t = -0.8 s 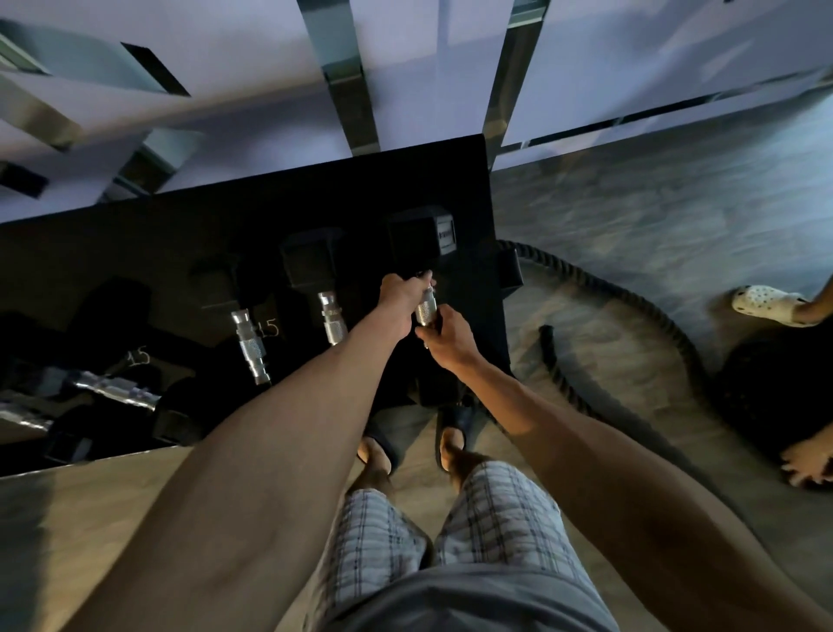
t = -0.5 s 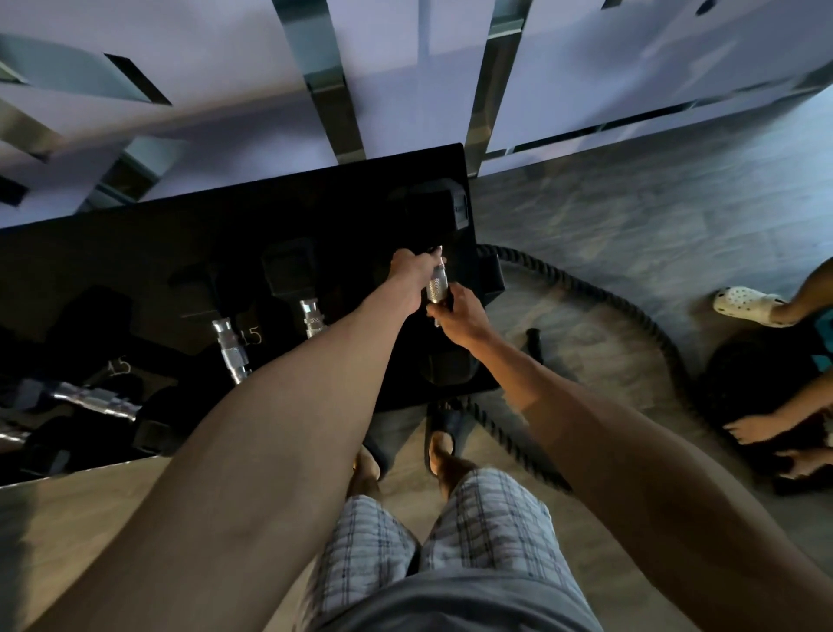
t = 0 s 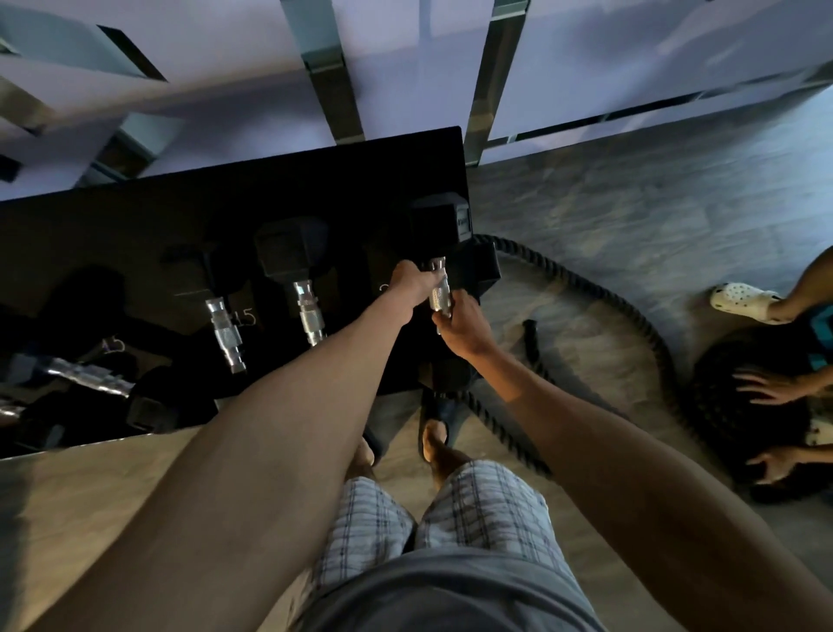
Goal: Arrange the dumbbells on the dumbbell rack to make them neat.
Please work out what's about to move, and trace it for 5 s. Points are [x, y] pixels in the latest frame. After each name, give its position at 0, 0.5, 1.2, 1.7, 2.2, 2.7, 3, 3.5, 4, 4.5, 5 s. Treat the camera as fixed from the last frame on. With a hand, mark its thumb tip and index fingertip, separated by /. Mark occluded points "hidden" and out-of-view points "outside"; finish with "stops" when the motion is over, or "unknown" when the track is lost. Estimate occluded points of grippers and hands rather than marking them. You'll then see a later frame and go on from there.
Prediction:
large black hex dumbbell: [308, 313] [308, 313] [313, 314] [349, 303] [349, 314] stops
medium black hex dumbbell: [91, 377] [91, 377] [91, 377] [91, 377] [91, 377] [91, 377] [91, 377] [88, 375] [90, 371] [92, 352] [90, 352]
left hand: [441, 272]/[423, 273] [313, 299]/[308, 306] [321, 285]/[317, 291] [352, 272]/[346, 282] [302, 316]/[308, 317] [159, 401]/[172, 400] [66, 404]/[86, 406] [66, 370]/[90, 367] [68, 353]/[86, 359] [84, 325]/[100, 329] [79, 330]/[93, 330]
right hand: [440, 312]/[448, 302] [350, 336]/[356, 327] [303, 334]/[319, 325] [338, 320]/[350, 314] [342, 336]/[344, 318] [195, 388]/[196, 391] [115, 400]/[116, 400] [110, 394]/[120, 373] [105, 390]/[118, 370] [83, 377]/[108, 366] [82, 380]/[108, 371]

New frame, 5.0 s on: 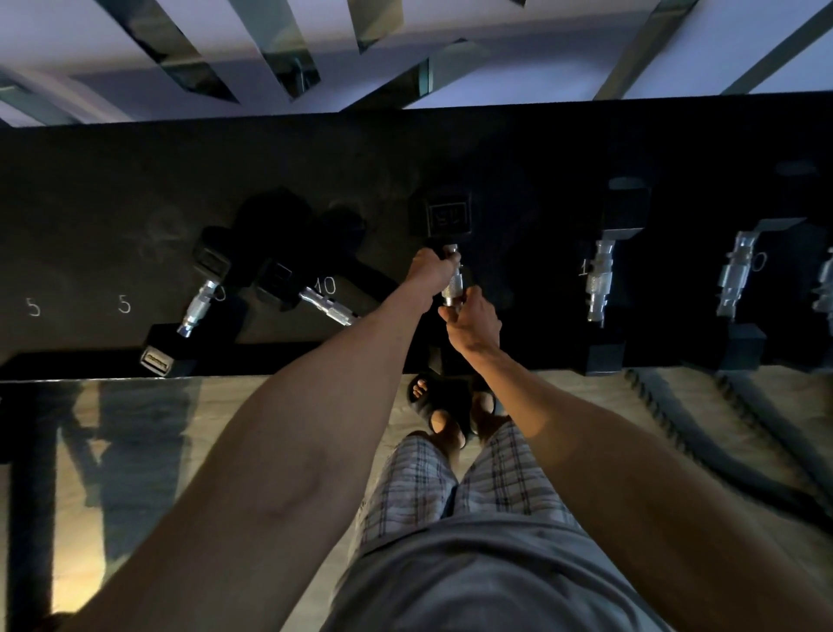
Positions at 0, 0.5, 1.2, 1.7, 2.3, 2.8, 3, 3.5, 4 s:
small black hex dumbbell: [331, 308] [331, 308] [335, 307] [334, 273] [323, 290] [314, 293] stops
small black hex dumbbell: [198, 308] [198, 308] [198, 308] [198, 308] [198, 308] [198, 308] [198, 308] [204, 298] [205, 285]
left hand: [455, 255]/[447, 257] [380, 282]/[387, 286] [319, 300]/[327, 301] [332, 248]/[330, 253] [323, 263]/[315, 271] [225, 304]/[234, 314] [191, 323]/[194, 318] [197, 330]/[198, 312] [208, 314]/[210, 308]
right hand: [442, 307]/[459, 302] [428, 314]/[432, 296] [348, 327]/[351, 312] [330, 299]/[339, 291] [311, 308]/[327, 303] [268, 311]/[271, 311] [231, 315]/[244, 323] [196, 294]/[198, 297] [195, 273]/[200, 277]

